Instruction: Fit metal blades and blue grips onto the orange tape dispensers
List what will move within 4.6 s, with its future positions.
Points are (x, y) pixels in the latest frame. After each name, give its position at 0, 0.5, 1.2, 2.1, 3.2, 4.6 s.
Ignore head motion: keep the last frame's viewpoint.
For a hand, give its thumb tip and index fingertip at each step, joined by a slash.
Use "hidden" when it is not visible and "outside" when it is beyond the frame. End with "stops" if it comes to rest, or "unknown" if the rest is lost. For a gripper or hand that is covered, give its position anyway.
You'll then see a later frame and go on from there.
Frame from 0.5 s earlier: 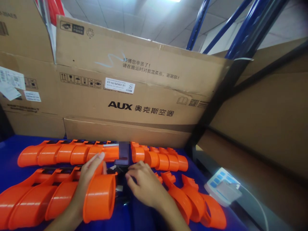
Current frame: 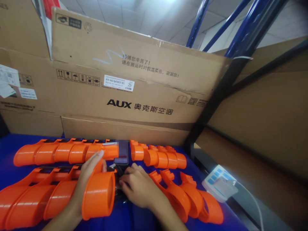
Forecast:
black plastic insert: hidden (133, 166) (130, 154) (125, 160) (117, 157) (120, 160)
right hand: (122, 181)/(123, 187) (132, 170)/(130, 168) (136, 158)/(137, 152) (132, 164)/(129, 160) unknown

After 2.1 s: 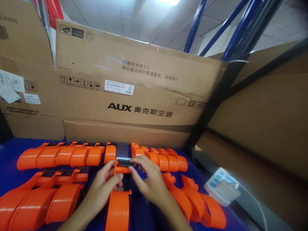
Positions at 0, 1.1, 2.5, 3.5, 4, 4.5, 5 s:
large orange tape dispenser: (118, 205) (112, 203) (116, 205) (116, 204) (116, 203) (118, 207) (113, 211)
black plastic insert: (125, 163) (117, 161) (120, 163) (121, 164) (119, 163) hidden hidden
blue plastic grip: hidden hidden (135, 161) (129, 171) (133, 167) (127, 177) (123, 173)
left hand: (124, 170)/(122, 163) (118, 167)/(116, 170) (123, 166)/(121, 167) (123, 168)/(121, 164) (124, 166)/(123, 163) (130, 183)/(131, 162) (125, 172)/(128, 161)

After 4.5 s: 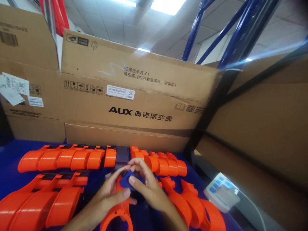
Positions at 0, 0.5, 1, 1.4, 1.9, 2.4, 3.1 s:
large orange tape dispenser: (118, 210) (114, 215) (118, 217) (122, 221) (118, 210) (131, 188) (129, 186)
blue plastic grip: (127, 180) (123, 177) (119, 177) (125, 188) (113, 171) (114, 172) (113, 176)
blue plastic grip: hidden hidden (144, 192) (146, 173) (130, 166) (130, 167) (130, 170)
left hand: (130, 186)/(131, 165) (125, 176)/(128, 165) (121, 175)/(129, 167) (124, 185)/(130, 173) (114, 170)/(124, 163) (116, 171)/(111, 157) (115, 175)/(111, 156)
right hand: (130, 176)/(129, 164) (136, 164)/(133, 168) (148, 202)/(144, 196) (144, 179)/(142, 174) (131, 172)/(127, 162) (132, 174)/(132, 159) (130, 178)/(130, 159)

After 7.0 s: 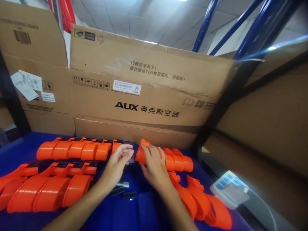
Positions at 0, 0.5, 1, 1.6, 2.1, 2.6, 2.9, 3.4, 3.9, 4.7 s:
small orange tape dispenser: (142, 153) (124, 156) (125, 160) (109, 156) (113, 160) (113, 160) (115, 162) (122, 176) (123, 182) (125, 178)
metal blade: hidden hidden hidden hidden hidden hidden hidden (143, 150) (143, 151) (137, 146)
left hand: (132, 150)/(133, 145) (121, 148)/(119, 139) (119, 147)/(122, 142) (103, 142)/(113, 142) (110, 145)/(118, 147) (112, 144)/(118, 146) (114, 145)/(118, 148) (125, 151)/(126, 154) (128, 153)/(126, 150) (126, 151)/(124, 145)
right hand: (144, 161)/(142, 145) (132, 173)/(134, 148) (134, 174)/(131, 156) (128, 172)/(126, 175) (124, 172)/(122, 174) (124, 175)/(120, 176) (126, 174)/(123, 178) (144, 152)/(144, 148) stops

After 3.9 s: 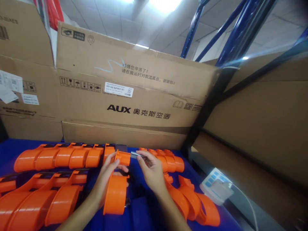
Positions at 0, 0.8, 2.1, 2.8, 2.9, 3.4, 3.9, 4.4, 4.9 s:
small orange tape dispenser: (116, 189) (117, 184) hidden (120, 194) (121, 196) (119, 196) (114, 191) (117, 194) (120, 199)
metal blade: (136, 154) (130, 149) hidden (122, 154) (122, 155) (124, 155) (121, 152) (123, 154) (125, 158)
black plastic insert: hidden hidden hidden (130, 157) (129, 158) (125, 160) (120, 156) (123, 158) (124, 162)
right hand: (138, 156)/(136, 152) (137, 158)/(135, 150) (124, 179)/(126, 179) (137, 161)/(135, 155) (136, 161)/(133, 157) (133, 164)/(130, 155) (142, 178)/(143, 180) (140, 169)/(138, 172) (139, 160)/(139, 156)

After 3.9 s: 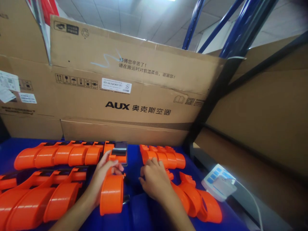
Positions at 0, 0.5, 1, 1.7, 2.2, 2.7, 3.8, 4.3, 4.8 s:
small orange tape dispenser: (112, 188) (116, 191) (119, 196) (119, 194) (119, 194) (124, 198) hidden (112, 193) (115, 193)
metal blade: (119, 149) (122, 151) (124, 155) (122, 153) (121, 152) hidden hidden hidden hidden
black plastic insert: (119, 153) (122, 155) (123, 159) (122, 158) (121, 157) hidden hidden hidden hidden
blue plastic grip: hidden hidden (138, 158) (131, 163) (138, 161) (131, 165) hidden (104, 154) (108, 155)
blue plastic grip: hidden hidden hidden hidden hidden hidden hidden (134, 178) (144, 161)
left hand: (119, 160)/(116, 153) (122, 161)/(119, 153) (125, 162)/(121, 153) (124, 160)/(120, 153) (124, 161)/(120, 151) (132, 172)/(132, 157) unknown
right hand: (142, 175)/(142, 177) (140, 166)/(138, 169) (137, 157)/(138, 153) (132, 163)/(134, 169) (136, 160)/(136, 159) (134, 159)/(134, 154) (120, 201)/(119, 196) (129, 181)/(130, 185) (139, 153)/(144, 163)

